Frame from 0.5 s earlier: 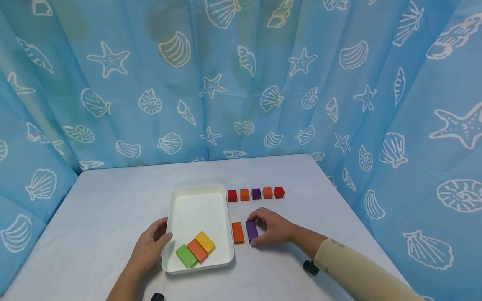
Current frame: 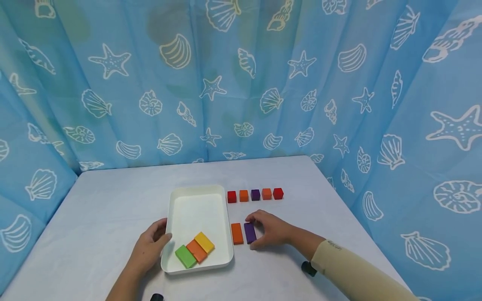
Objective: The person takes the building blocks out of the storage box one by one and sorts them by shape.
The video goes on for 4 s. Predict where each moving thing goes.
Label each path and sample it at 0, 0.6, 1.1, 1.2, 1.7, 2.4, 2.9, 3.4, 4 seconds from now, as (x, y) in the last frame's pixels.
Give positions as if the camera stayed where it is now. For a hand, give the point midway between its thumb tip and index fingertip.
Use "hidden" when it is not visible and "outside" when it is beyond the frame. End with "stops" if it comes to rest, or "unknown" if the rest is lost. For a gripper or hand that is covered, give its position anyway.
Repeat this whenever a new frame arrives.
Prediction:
yellow rectangular block: (204, 243) (204, 243) (204, 243) (204, 243) (203, 241) (203, 240) (237, 225) (264, 227) (265, 231)
right hand: (250, 230) (217, 222) (206, 236) (206, 238) (207, 242) (207, 239) (239, 225) (264, 227) (264, 230)

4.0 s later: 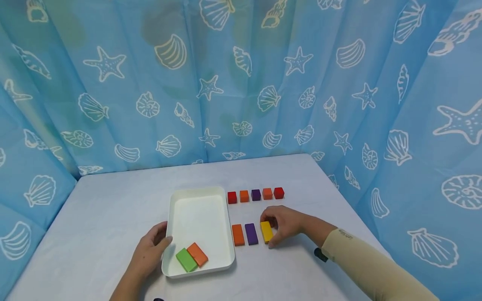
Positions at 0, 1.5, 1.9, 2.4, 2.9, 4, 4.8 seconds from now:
orange rectangular block: (197, 254) (197, 254) (197, 253) (198, 253) (204, 246) (248, 216) (279, 224)
right hand: (266, 231) (204, 247) (201, 250) (202, 250) (207, 244) (250, 219) (278, 227)

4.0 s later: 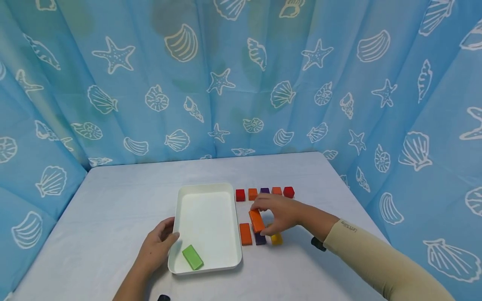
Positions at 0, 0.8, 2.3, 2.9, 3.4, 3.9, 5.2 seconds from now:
orange rectangular block: (257, 221) (288, 230) stops
right hand: (257, 221) (287, 230) (286, 225) (253, 219) (218, 236) (201, 252) (204, 248)

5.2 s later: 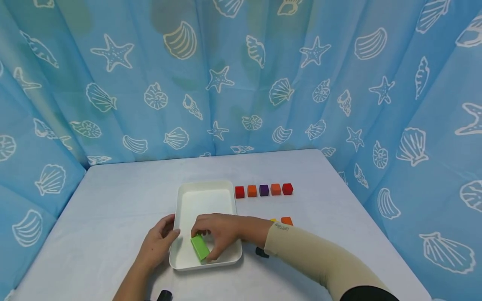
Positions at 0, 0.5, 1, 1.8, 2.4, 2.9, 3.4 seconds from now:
green rectangular block: (200, 247) (220, 232) (255, 220) (291, 219) (303, 224) stops
right hand: (205, 245) (224, 230) (256, 218) (289, 218) (301, 223) stops

